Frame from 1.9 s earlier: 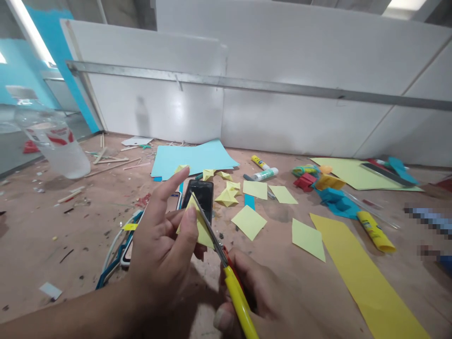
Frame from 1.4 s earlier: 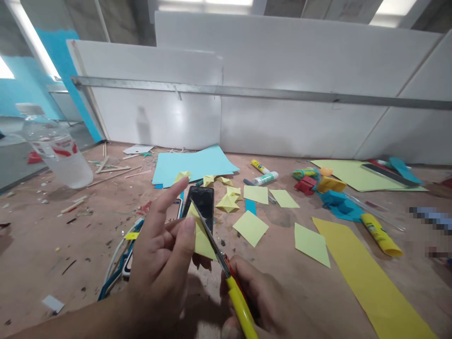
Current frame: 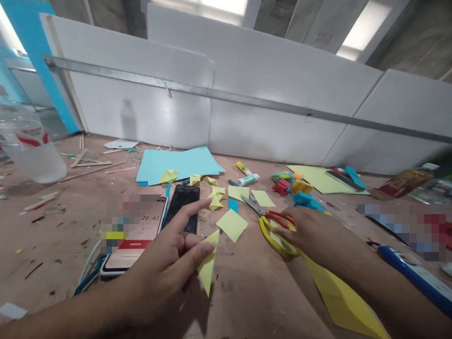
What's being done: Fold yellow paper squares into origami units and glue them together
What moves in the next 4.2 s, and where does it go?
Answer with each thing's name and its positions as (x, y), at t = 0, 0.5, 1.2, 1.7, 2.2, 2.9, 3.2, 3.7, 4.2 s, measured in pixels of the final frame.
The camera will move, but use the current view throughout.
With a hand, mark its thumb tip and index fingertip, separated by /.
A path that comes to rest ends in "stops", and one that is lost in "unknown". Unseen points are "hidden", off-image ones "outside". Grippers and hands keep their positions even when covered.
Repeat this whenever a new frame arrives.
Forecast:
folded yellow origami paper: (209, 261) (218, 257) (217, 286) (224, 236) (223, 231) (222, 227) (222, 227) (224, 228) (223, 233)
left hand: (214, 234)/(207, 200) (219, 261)/(224, 217) (220, 254)/(219, 228) (212, 239)/(216, 231) (208, 249)/(215, 254) (219, 240)/(205, 243) (216, 239)/(202, 243) (213, 241)/(207, 222) (206, 251)/(220, 250)
right hand: (274, 225)/(278, 223) (225, 267)/(212, 252) (236, 273)/(215, 280) (228, 255)/(222, 251) (225, 250)/(226, 244) (220, 242)/(221, 244) (221, 241)/(220, 242) (222, 240)/(241, 237) (224, 249)/(228, 244)

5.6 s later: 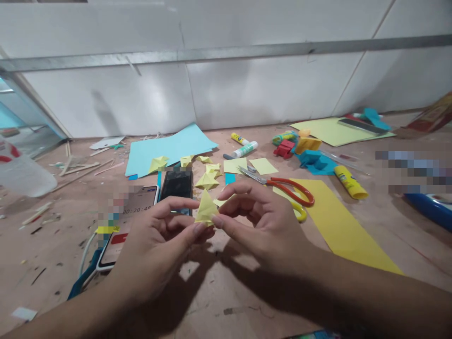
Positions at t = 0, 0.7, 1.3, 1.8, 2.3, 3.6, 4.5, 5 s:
folded yellow origami paper: (207, 209) (207, 210) (201, 220) (200, 212) (198, 216) (199, 232) (203, 232) (203, 227)
left hand: (211, 221)/(200, 208) (212, 226)/(207, 228) (208, 221)/(190, 206) (205, 218)/(188, 192) (204, 223)/(198, 194) (207, 241)/(208, 200) (210, 248)/(213, 203) (194, 220)/(196, 191)
right hand: (210, 221)/(219, 198) (216, 214)/(226, 191) (215, 237)/(208, 231) (208, 222)/(211, 226) (203, 231)/(216, 223) (215, 247)/(213, 246) (204, 240)/(211, 220) (222, 225)/(219, 227)

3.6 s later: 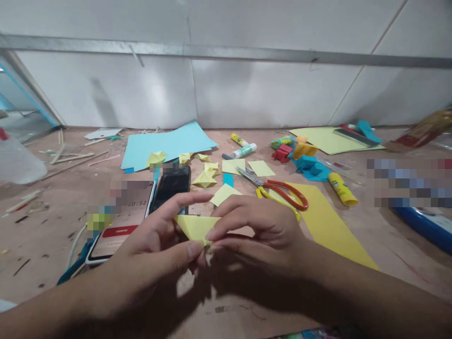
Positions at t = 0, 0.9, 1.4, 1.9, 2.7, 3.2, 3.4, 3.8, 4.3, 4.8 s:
folded yellow origami paper: (198, 228) (201, 229) (201, 224) (201, 224) (203, 236) (200, 237) (199, 231) (205, 228) (204, 219) (206, 211)
left hand: (205, 238)/(207, 197) (208, 244)/(213, 200) (193, 216)/(196, 187) (207, 215)/(199, 212) (205, 221)/(200, 220) (204, 237)/(203, 192) (202, 225)/(192, 184) (202, 217)/(196, 189) (197, 233)/(197, 219) (200, 229)/(195, 236)
right hand: (213, 243)/(211, 243) (201, 237)/(210, 217) (221, 223)/(217, 224) unknown

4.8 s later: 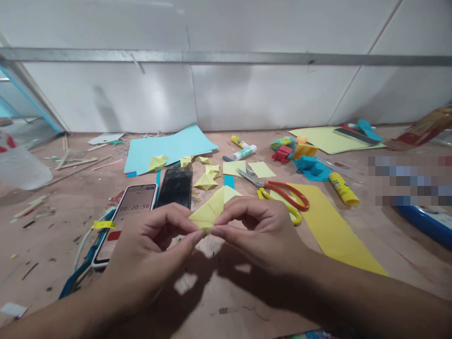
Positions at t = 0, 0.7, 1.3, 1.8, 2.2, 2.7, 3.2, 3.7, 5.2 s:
left hand: (202, 231)/(198, 238) (205, 223)/(193, 231) (201, 220)/(190, 229) (199, 221)/(190, 217) (196, 221)/(197, 224) (208, 226)/(202, 221) (203, 224)/(200, 225) (197, 241)/(208, 235) (211, 219)/(204, 227)
right hand: (208, 231)/(218, 228) (210, 224)/(219, 227) (207, 226)/(216, 228) (207, 225)/(217, 220) (211, 218)/(210, 210) (207, 224)/(211, 216) (211, 217)/(213, 210) (209, 225)/(211, 216) (210, 216)/(212, 198)

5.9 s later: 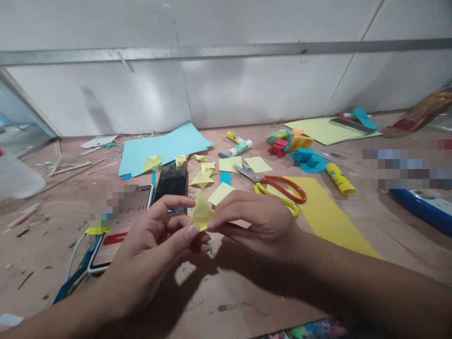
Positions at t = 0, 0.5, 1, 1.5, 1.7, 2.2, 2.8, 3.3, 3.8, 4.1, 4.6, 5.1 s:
folded yellow origami paper: (201, 213) (196, 211) (198, 210) (193, 207) (193, 206) (196, 208) (196, 210) (198, 207) (201, 205) (201, 204) (201, 206) (200, 220)
left hand: (196, 224)/(193, 206) (201, 224)/(196, 202) (200, 227)/(193, 195) (199, 219)/(189, 189) (199, 216)/(186, 187) (205, 220)/(190, 193) (203, 221)/(190, 191) (199, 233)/(204, 232) (199, 221)/(188, 228) (199, 214)/(185, 198) (198, 219)/(193, 196) (195, 222)/(186, 191)
right hand: (210, 234)/(208, 236) (203, 224)/(202, 222) (204, 219)/(206, 214) (200, 219)/(207, 208) (206, 211)/(207, 200) (202, 220)/(206, 199) (201, 216)/(203, 204) (203, 220)/(204, 208) (200, 222)/(208, 223) (203, 219)/(216, 194) (203, 215)/(207, 191) (203, 225)/(194, 206)

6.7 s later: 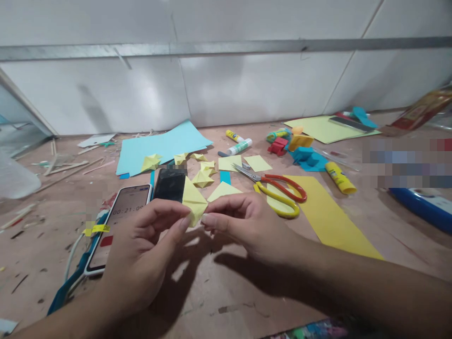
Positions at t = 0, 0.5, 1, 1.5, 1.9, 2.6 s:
folded yellow origami paper: (194, 202) (197, 205) (195, 205) (195, 209) (195, 213) (194, 209)
left hand: (192, 217)/(189, 218) (198, 226)/(192, 222) (197, 225)/(197, 227) (194, 224)/(195, 226) (191, 230)/(194, 231) (197, 226)/(194, 226)
right hand: (200, 219)/(205, 219) (202, 218)/(208, 227) (200, 218)/(206, 222) (204, 217)/(205, 226) (199, 226)/(204, 229) (196, 230)/(206, 231)

